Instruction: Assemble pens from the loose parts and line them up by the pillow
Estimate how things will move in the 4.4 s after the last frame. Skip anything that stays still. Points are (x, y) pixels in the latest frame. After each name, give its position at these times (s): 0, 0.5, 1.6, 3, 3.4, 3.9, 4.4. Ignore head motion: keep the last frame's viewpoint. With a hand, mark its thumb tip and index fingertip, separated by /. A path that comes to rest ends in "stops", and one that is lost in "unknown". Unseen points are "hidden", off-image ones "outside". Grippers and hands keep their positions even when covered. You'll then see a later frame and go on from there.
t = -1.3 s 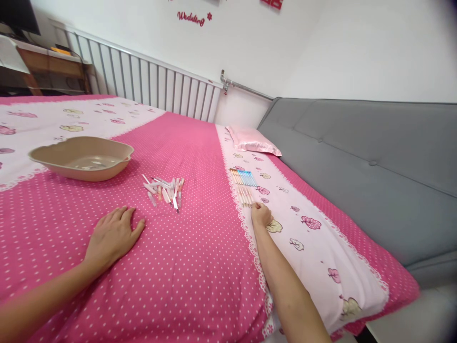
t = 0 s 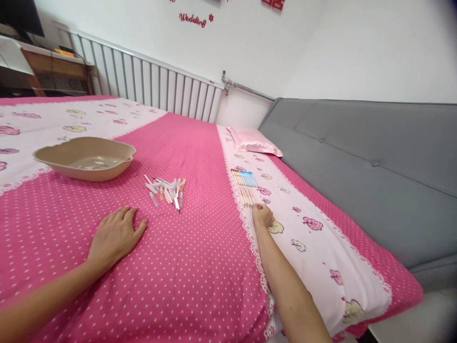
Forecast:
right hand: (257, 203)/(260, 204) (257, 202)/(259, 203) (245, 203)/(243, 198) (253, 208)/(254, 196) (252, 210)/(255, 200) stops

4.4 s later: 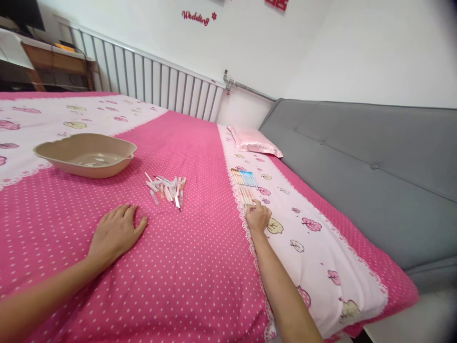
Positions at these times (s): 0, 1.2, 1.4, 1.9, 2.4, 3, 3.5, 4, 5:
left hand: (145, 217)/(136, 207) (145, 217)/(136, 207) (145, 217)/(136, 207) (145, 217)/(136, 207) (145, 217)/(136, 207) (145, 217)/(136, 207) (145, 217)/(136, 207) (144, 209)/(136, 197) (157, 186)/(158, 184)
right hand: (252, 209)/(252, 200) (252, 208)/(252, 201) (252, 208)/(254, 201) (245, 206)/(249, 200) (249, 207)/(249, 200) (247, 207)/(249, 200) (259, 205)/(261, 201) (258, 207)/(262, 203) (212, 172)/(219, 167)

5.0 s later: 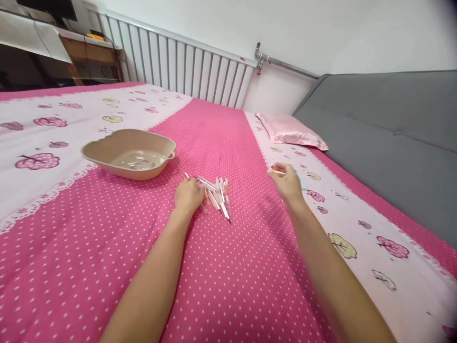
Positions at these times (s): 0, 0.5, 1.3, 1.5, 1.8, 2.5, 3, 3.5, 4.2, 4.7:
white pen refill: hidden hidden (224, 192) (224, 193) (230, 183) (242, 171) (259, 161) (257, 167) (248, 171) (241, 176)
translucent pen grip section: hidden hidden hidden hidden hidden hidden (220, 179) (225, 183) (228, 184) (230, 186)
left hand: (201, 186)/(200, 182) (204, 189)/(204, 187) (202, 190)/(201, 190) (202, 190)/(201, 187) (199, 189)/(199, 187) (202, 180)/(202, 179) (225, 179)/(222, 177) (230, 183)/(227, 182) (233, 185)/(229, 183) (237, 186)/(234, 183)
right hand: (270, 172)/(275, 165) (235, 193)/(231, 187) (228, 196)/(228, 197) (227, 199)/(229, 197) (237, 191)/(236, 196) (254, 168)/(251, 168) (281, 151)/(275, 154) (280, 152)/(274, 152) (263, 157)/(259, 157) (251, 162)/(248, 162)

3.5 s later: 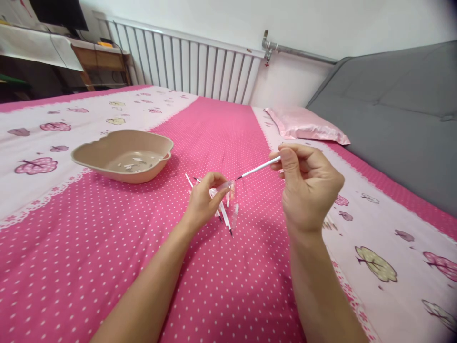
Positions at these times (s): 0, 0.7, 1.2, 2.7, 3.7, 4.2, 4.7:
white pen refill: (258, 168) (247, 173) (240, 179) (192, 165) (191, 165) (198, 166) (215, 173)
translucent pen grip section: (224, 187) (226, 188) (228, 190) (194, 178) (193, 179) (200, 180) (213, 187)
translucent pink pen barrel: (235, 215) (235, 215) (235, 215) (232, 219) (230, 215) (231, 210) (238, 174)
left hand: (229, 187)/(226, 185) (233, 189)/(228, 186) (237, 191)/(232, 187) (197, 171)/(196, 167) (196, 173)/(196, 169) (202, 173)/(204, 168) (218, 180)/(219, 176)
right hand: (288, 148)/(280, 148) (266, 154)/(261, 155) (251, 161)/(247, 161) (231, 213)/(237, 211) (230, 205)/(234, 204) (228, 211)/(235, 220) (233, 181)/(236, 184)

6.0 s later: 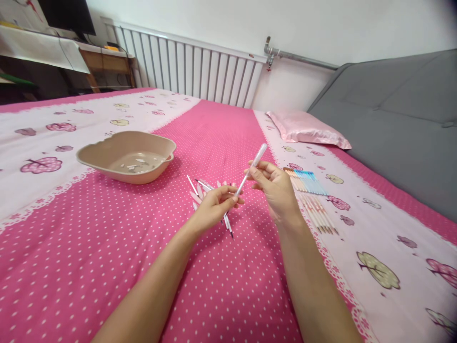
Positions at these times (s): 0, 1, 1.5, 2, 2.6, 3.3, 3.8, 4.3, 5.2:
translucent pink pen barrel: (258, 157) (249, 163) (247, 164) (248, 164) (246, 165) (244, 166) stops
left hand: (241, 198)/(243, 193) (242, 195)/(242, 191) (242, 195)/(236, 191) (240, 193)/(237, 190) (240, 194)/(237, 189) (240, 194)/(237, 190) (242, 196)/(234, 191) (242, 198)/(239, 194) (245, 198)/(239, 195)
right hand: (249, 167)/(249, 165) (241, 174)/(240, 169) (239, 176)/(238, 171) (239, 174)/(239, 170) (237, 175)/(238, 172) (237, 177)/(239, 174) (235, 180)/(240, 177) (233, 181)/(239, 178) (232, 182)/(239, 170)

